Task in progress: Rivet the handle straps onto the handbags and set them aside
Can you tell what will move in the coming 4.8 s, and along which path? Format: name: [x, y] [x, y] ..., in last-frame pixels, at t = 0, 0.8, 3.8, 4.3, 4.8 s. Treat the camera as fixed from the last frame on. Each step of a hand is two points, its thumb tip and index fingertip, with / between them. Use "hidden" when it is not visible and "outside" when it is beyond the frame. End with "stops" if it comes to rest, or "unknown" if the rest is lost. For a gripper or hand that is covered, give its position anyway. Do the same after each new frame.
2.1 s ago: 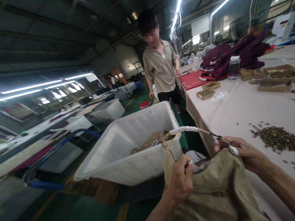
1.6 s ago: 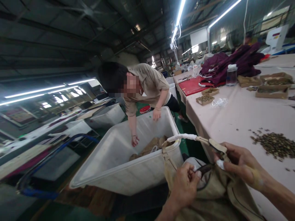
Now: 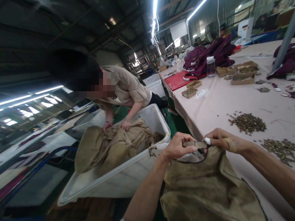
khaki canvas handbag with white-wrapped handle: [207, 189] [205, 184] hidden hidden [177, 151]

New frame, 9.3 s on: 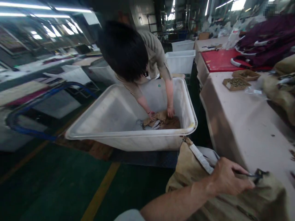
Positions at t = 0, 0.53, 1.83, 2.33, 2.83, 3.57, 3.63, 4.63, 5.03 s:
khaki canvas handbag with white-wrapped handle: [221, 193] [217, 189] [243, 220] outside outside outside outside [243, 219] [245, 209]
left hand: [256, 188]/[249, 176] [248, 179]/[247, 174] [258, 182]/[252, 175] [260, 185]/[257, 177] [267, 189]/[258, 178] [269, 195]/[269, 186] [269, 195]/[269, 186] [278, 206]/[268, 203] [286, 195]/[279, 190]

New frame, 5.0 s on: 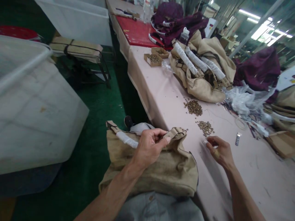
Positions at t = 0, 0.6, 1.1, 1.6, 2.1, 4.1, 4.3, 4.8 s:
khaki canvas handbag with white-wrapped handle: [154, 167] [155, 181] [156, 186] [153, 185] [153, 185] [130, 201] [137, 190] [156, 200]
left hand: [173, 139]/[172, 138] [174, 155]/[173, 145] [175, 149]/[174, 145] [174, 152]/[177, 147] [177, 155]/[179, 151] [123, 140]/[118, 153] [134, 154]/[126, 167] [134, 158]/[136, 160]
right hand: [207, 142]/[208, 140] [206, 147]/[208, 149] [192, 154]/[191, 152] [184, 151]/[180, 150] [187, 153]/[186, 154] [170, 149]/[169, 127] [156, 141]/[145, 137] [169, 146]/[169, 149]

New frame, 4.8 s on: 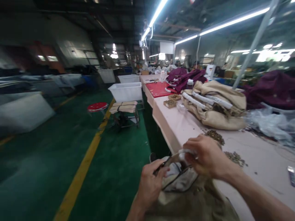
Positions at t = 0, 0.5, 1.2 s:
khaki canvas handbag with white-wrapped handle: [187, 196] [184, 205] [186, 185]
left hand: [169, 167]/[171, 171] [172, 172]/[174, 175] [182, 157]/[178, 167]
right hand: [189, 157]/[189, 159] [186, 164]/[186, 171] [210, 139]/[211, 142]

